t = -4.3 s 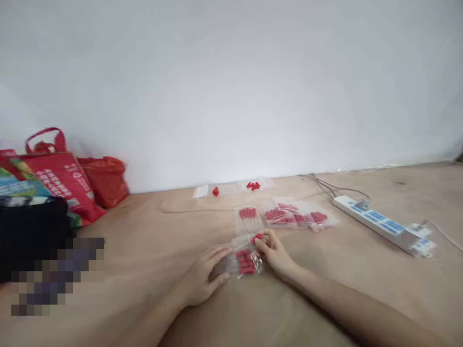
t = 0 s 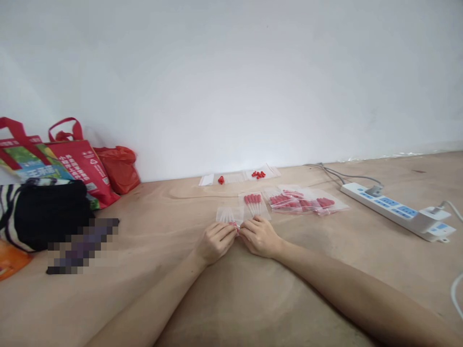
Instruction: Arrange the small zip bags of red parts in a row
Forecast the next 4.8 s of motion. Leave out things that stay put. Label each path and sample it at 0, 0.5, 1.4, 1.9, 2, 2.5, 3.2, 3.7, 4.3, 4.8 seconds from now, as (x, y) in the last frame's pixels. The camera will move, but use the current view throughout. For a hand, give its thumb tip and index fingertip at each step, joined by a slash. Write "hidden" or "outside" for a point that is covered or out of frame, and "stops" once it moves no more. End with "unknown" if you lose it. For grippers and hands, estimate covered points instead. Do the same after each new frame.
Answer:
zip bag of red parts: (229, 217) (229, 219) (232, 218) (231, 225) (231, 224) (204, 215) (199, 216) stops
zip bag of red parts: (253, 203) (253, 203) (253, 203) (253, 203) (253, 202) (244, 204) (244, 219) (239, 221) stops
left hand: (234, 235)/(239, 233) (232, 234)/(235, 232) (219, 229)/(221, 229) (230, 234)/(231, 220) (237, 236)/(239, 221) (201, 216)/(206, 209) (232, 221)/(238, 219) (242, 234)/(238, 227) (227, 234)/(232, 230) (227, 231)/(229, 233)
right hand: (240, 234)/(242, 237) (244, 231)/(243, 233) (249, 226)/(246, 229) (244, 229)/(243, 218) (247, 218)/(244, 213) (244, 223)/(239, 223) (264, 221)/(258, 220) (255, 240)/(247, 234) (258, 229)/(253, 231) (260, 226)/(255, 230)

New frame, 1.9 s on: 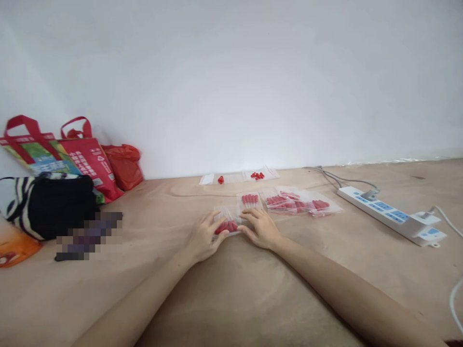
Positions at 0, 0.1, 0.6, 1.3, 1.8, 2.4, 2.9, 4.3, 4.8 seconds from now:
zip bag of red parts: (226, 222) (226, 221) (201, 212) (196, 213) stops
zip bag of red parts: (250, 201) (250, 202) (241, 204) (241, 217) (235, 219) (235, 217) (235, 216) (239, 214) (239, 214)
left hand: (226, 231)/(227, 218) (232, 233)/(235, 219) (199, 214)/(204, 207) (228, 219)/(234, 218) (237, 232)/(233, 225) (222, 230)/(227, 228) (222, 228)/(225, 230) (224, 222)/(229, 220) (223, 220)/(225, 218)
right hand: (239, 227)/(239, 217) (243, 216)/(240, 211) (240, 221)/(236, 222) (259, 220)/(254, 219) (249, 237)/(242, 231) (252, 227)/(248, 229) (254, 225)/(249, 228) (250, 224)/(246, 226) (258, 220)/(254, 224)

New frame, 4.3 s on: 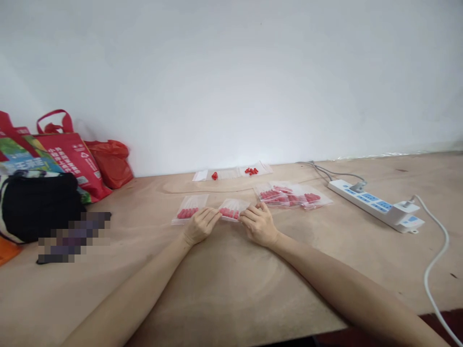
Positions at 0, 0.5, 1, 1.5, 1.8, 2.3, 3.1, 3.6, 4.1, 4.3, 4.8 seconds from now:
zip bag of red parts: (232, 210) (232, 209) (197, 203) (193, 204) stops
zip bag of red parts: (268, 194) (268, 194) (268, 195) (259, 196) (236, 203) (239, 204) (234, 207) stops
left hand: (218, 218)/(222, 216) (216, 217)/(219, 214) (199, 206)/(195, 202) (209, 214)/(207, 205) (212, 217)/(214, 209) (229, 216)/(233, 214) (223, 220)/(229, 219) (219, 219)/(225, 218) (219, 217)/(223, 214) (221, 217)/(224, 215) (237, 219)/(239, 218)
right hand: (243, 219)/(240, 222) (252, 215)/(248, 219) (265, 204)/(263, 196) (256, 203)/(252, 205) (226, 217)/(226, 218) (255, 210)/(251, 213) (250, 215)/(244, 215) (252, 215)/(247, 216) (252, 213)/(246, 214) (252, 211)/(248, 214) (243, 216)/(244, 218)

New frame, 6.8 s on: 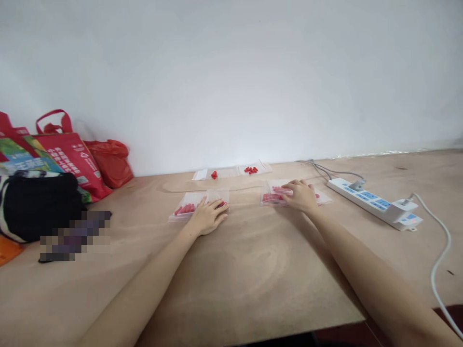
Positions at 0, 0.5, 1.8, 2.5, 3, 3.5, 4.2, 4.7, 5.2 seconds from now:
zip bag of red parts: (283, 188) (277, 192) (236, 205) (236, 204) (237, 202) (240, 201) (236, 199) (232, 198) (233, 196)
zip bag of red parts: (271, 198) (271, 198) (271, 198) (271, 198) (271, 198) (271, 198) (268, 196) (263, 211) (255, 213)
left hand: (227, 215)/(231, 208) (219, 218)/(223, 209) (225, 215)/(229, 214) (231, 214)/(234, 211) (242, 216)/(243, 216) (231, 209)/(232, 210) (240, 216)/(243, 208) (231, 216)/(232, 209) (246, 219)/(249, 220)
right hand: (283, 195)/(281, 189) (280, 189)/(278, 190) (249, 211)/(249, 212) (248, 212)/(249, 214) (248, 213)/(246, 215) (257, 205)/(256, 208) (273, 202)/(272, 202) (269, 209)/(267, 210) (265, 225)/(259, 211)

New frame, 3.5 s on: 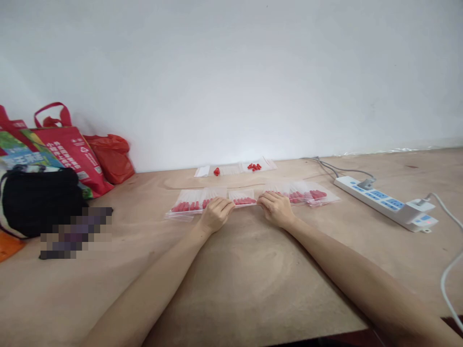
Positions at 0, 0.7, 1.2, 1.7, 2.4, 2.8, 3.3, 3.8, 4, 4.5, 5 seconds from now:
zip bag of red parts: (272, 192) (272, 194) (268, 208) (259, 210) (263, 204) (263, 203) (265, 201) (266, 204) (267, 201) (267, 202) (261, 190)
left hand: (234, 207)/(235, 208) (243, 214)/(246, 206) (234, 214)/(235, 206) (249, 217)/(252, 218) (252, 215)/(249, 218) (251, 214)/(248, 218) (268, 216)/(268, 216) (264, 215)/(262, 215) (258, 211)/(259, 210) (262, 215)/(259, 207) (259, 200)/(265, 199)
right hand: (261, 203)/(259, 206) (277, 200)/(276, 199) (274, 207)/(272, 208) (270, 224)/(264, 209) (279, 214)/(277, 216) (279, 215)/(279, 218) (273, 217)/(275, 219) (280, 215)/(279, 218) (284, 212)/(283, 215) (285, 207)/(279, 209) (308, 193)/(317, 193)

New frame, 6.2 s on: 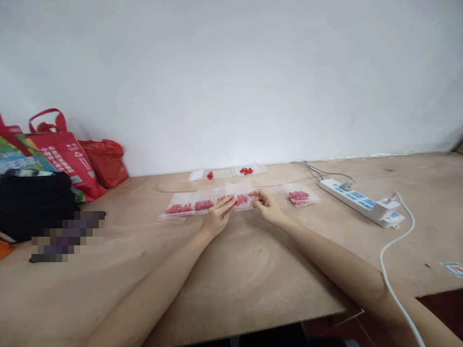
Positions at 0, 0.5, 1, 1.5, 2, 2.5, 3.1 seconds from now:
zip bag of red parts: (239, 198) (233, 204) stops
left hand: (232, 209)/(238, 199) (224, 215)/(228, 213) (223, 213)/(228, 212) (223, 214)/(227, 212) (227, 216)/(232, 214) (224, 212)/(229, 211) (228, 216)/(233, 214)
right hand: (253, 201)/(250, 197) (249, 216)/(243, 209) (243, 208)/(242, 212) (243, 209)/(242, 211) (237, 212)/(236, 214) (240, 210)/(236, 211) (237, 213)/(233, 213)

